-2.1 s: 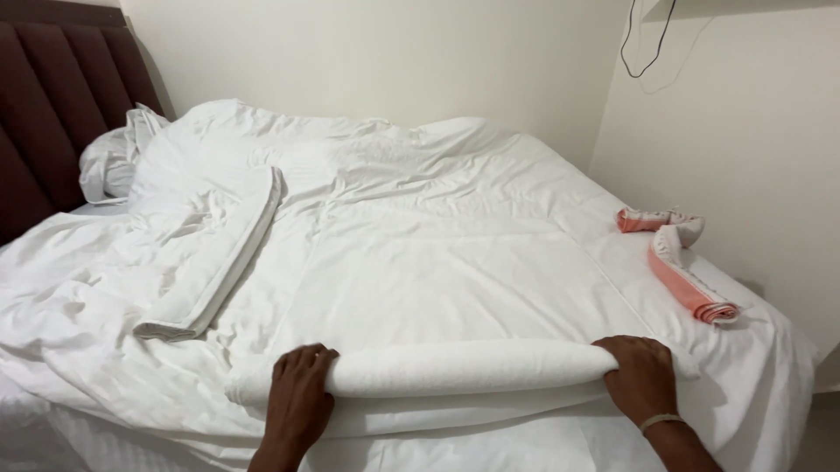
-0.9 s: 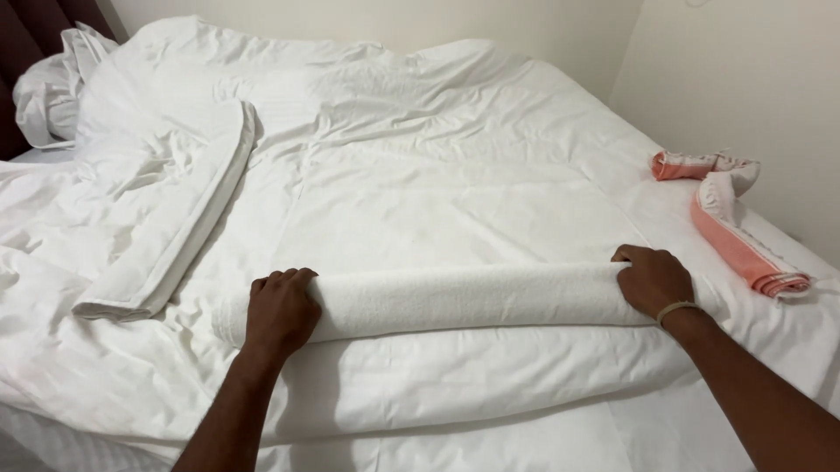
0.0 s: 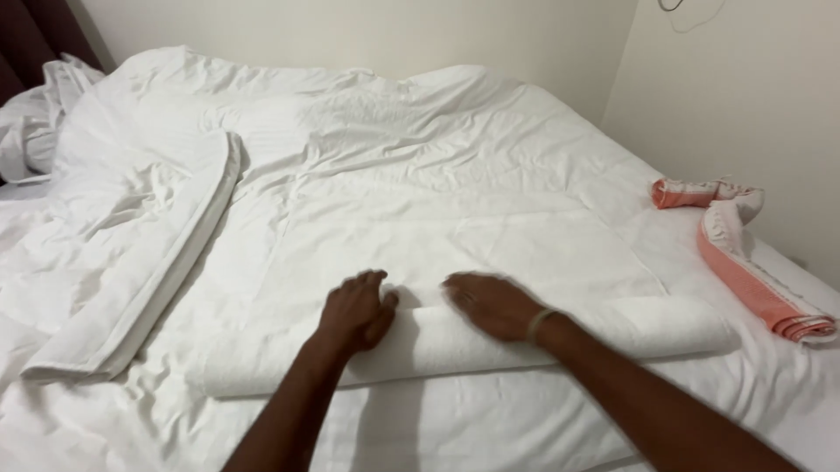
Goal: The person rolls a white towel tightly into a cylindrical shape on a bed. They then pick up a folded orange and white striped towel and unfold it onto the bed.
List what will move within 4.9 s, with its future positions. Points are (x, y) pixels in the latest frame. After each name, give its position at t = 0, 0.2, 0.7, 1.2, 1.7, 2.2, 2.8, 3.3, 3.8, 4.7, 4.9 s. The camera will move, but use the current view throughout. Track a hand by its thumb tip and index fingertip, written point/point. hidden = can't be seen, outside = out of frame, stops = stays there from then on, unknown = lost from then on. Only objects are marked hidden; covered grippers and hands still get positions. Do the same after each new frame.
white towel: (459, 328) (459, 333) (466, 332) (456, 325) (464, 335) (461, 356) (471, 366) (462, 393) (460, 396) (465, 390) (468, 385)
left hand: (384, 303)/(376, 283) (401, 309)/(378, 293) (400, 312)/(376, 294) (396, 311)/(373, 290) (334, 327)/(324, 323) (272, 440)/(268, 378) (242, 422)/(258, 378) outside/(278, 397) outside/(326, 396) outside/(320, 408) outside/(323, 397)
right hand: (463, 292)/(460, 285) (451, 313)/(443, 298) (622, 292)/(628, 269) (418, 318)/(433, 294) (634, 333)/(646, 302) (618, 404)/(614, 347) (677, 400)/(661, 352) (658, 423)/(662, 374) (543, 445)/(513, 369) (645, 448)/(646, 365) (657, 440)/(646, 361)

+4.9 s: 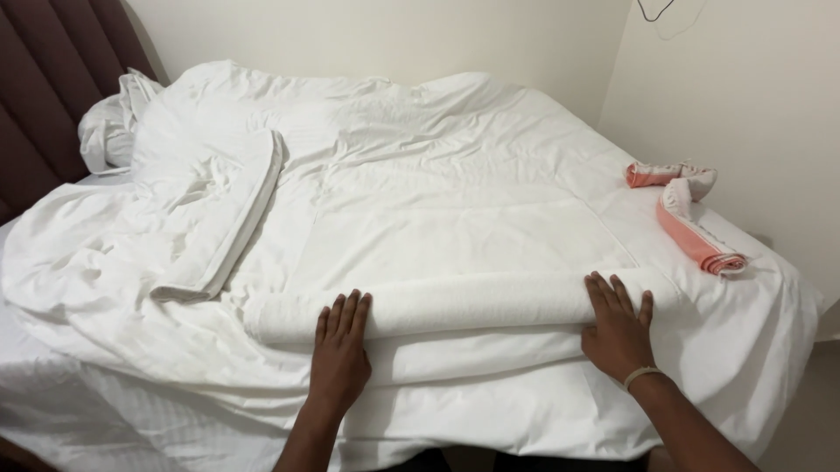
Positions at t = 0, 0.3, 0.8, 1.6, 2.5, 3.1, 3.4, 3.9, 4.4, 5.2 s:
white towel: (462, 292) (463, 293) (464, 307) (462, 301) (461, 285) (462, 279) (460, 272) (457, 278) (461, 271) (455, 293)
left hand: (347, 347)/(363, 295) (341, 339)/(359, 295) (343, 333)/(355, 313) (342, 327)/(345, 299) (350, 326)/(349, 276) (333, 271)/(318, 276) (431, 247)/(418, 244) (421, 259)/(416, 251) (377, 251)/(366, 256) (355, 320)/(367, 288)
right hand: (597, 333)/(590, 279) (608, 317)/(588, 287) (616, 325)/(596, 303) (608, 311)/(600, 297) (596, 269)/(591, 264) (581, 258)/(590, 262) (465, 241)/(471, 242) (524, 258)/(532, 243) (508, 252)/(516, 260) (563, 314)/(540, 278)

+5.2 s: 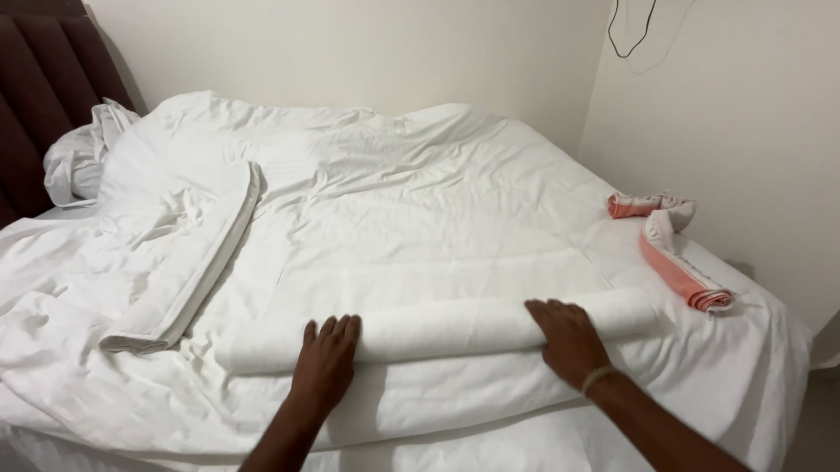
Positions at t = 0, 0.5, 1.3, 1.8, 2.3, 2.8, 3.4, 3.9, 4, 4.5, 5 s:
white towel: (444, 323) (444, 349) (452, 358) (450, 351) (449, 345) (452, 342) (454, 344) (449, 345) (448, 346) (450, 350) (448, 322)
left hand: (339, 354)/(353, 318) (363, 401)/(385, 331) (369, 389)/(399, 337) (360, 397)/(391, 333) (327, 389)/(339, 334) (236, 373)/(215, 363) (216, 361)/(213, 369) (243, 359)/(217, 354) (267, 359)/(242, 333) (339, 387)/(360, 338) (347, 338)/(357, 334)
right hand: (556, 342)/(531, 305) (505, 393)/(492, 327) (635, 342)/(656, 321) (549, 384)/(517, 321) (559, 372)/(521, 318) (560, 371)/(524, 319) (555, 376)/(526, 314) (556, 374)/(528, 316) (555, 377)/(528, 318) (556, 377)/(534, 326) (544, 318)/(526, 303)

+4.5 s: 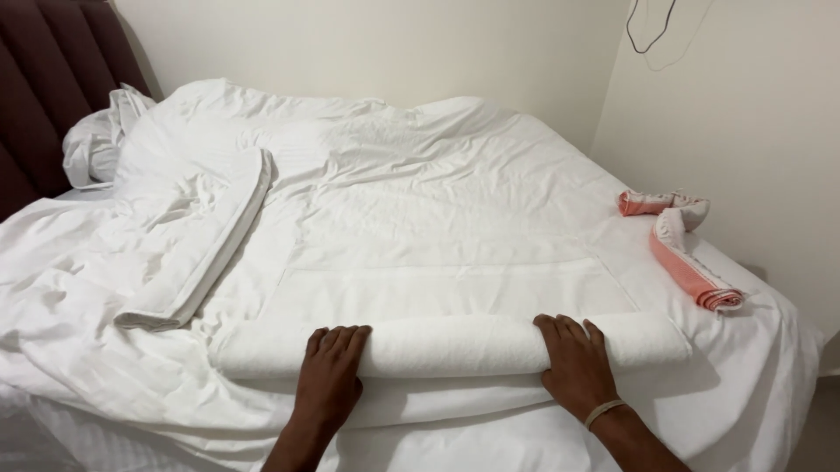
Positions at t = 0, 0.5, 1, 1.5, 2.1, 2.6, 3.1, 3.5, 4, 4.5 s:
white towel: (454, 338) (453, 311) (445, 300) (444, 290) (449, 289) (446, 295) (444, 292) (441, 299) (448, 292) (449, 297)
left hand: (343, 372)/(365, 325) (351, 324)/(361, 322) (347, 305)/(360, 307) (366, 289)/(364, 271) (371, 261)/(375, 240) (414, 269)/(399, 246) (307, 281)/(286, 264) (299, 316)/(292, 275) (329, 323)/(342, 279) (367, 259)/(370, 251)
right hand: (559, 367)/(538, 316) (549, 309)/(531, 294) (550, 300)/(526, 298) (519, 274)/(514, 274) (520, 255)/(520, 254) (449, 268)/(464, 253) (580, 272)/(582, 258) (569, 299)/(556, 263) (548, 314)/(525, 271) (530, 302)/(508, 265)

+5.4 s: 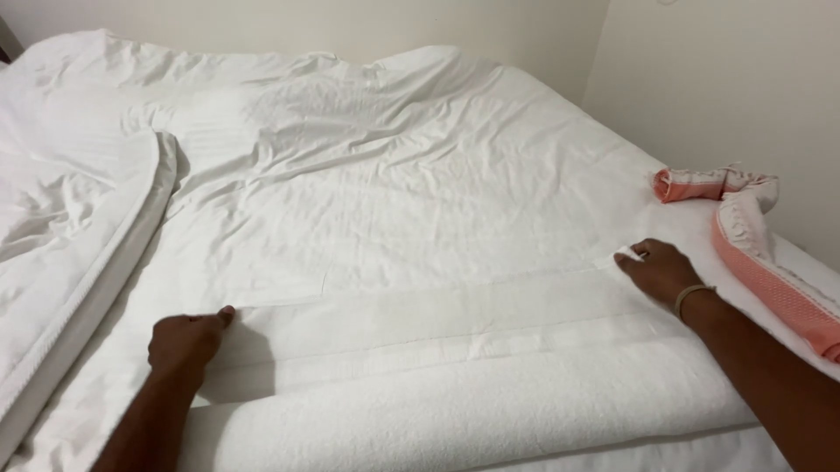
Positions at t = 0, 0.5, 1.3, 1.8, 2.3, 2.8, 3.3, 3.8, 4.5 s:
white towel: (453, 380) (439, 372) (434, 356) (442, 353) (432, 372) (429, 361) stops
left hand: (234, 311)/(214, 335) (218, 320)/(200, 329) (220, 288)/(209, 286) (279, 299)/(245, 276) (376, 391)/(350, 350) (312, 373)/(290, 356) (355, 341)/(304, 304) (280, 307)/(238, 291) (309, 309)/(258, 294)
right hand: (620, 254)/(635, 255) (620, 235)/(635, 230) (594, 225)/(609, 221) (571, 236)/(586, 219) (420, 370)/(427, 348) (591, 323)/(600, 324) (526, 307)/(524, 270) (513, 294)/(515, 263) (425, 302)/(420, 274)

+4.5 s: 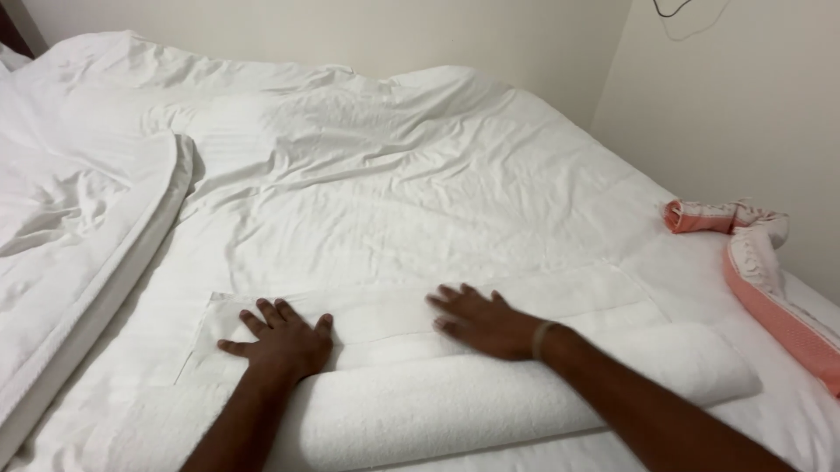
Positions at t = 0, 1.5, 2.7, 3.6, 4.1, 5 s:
white towel: (444, 380) (448, 396) (455, 400) (469, 395) (469, 430) (459, 393)
left hand: (326, 319)/(276, 301) outside/(349, 390) (238, 391)/(211, 374) outside/(405, 370) outside/(394, 436) (396, 399)/(405, 374)
right hand: (445, 320)/(439, 291) (387, 428)/(398, 372) (599, 385)/(594, 361) (580, 456)/(553, 359) (609, 471)/(571, 408) (588, 399)/(567, 378)

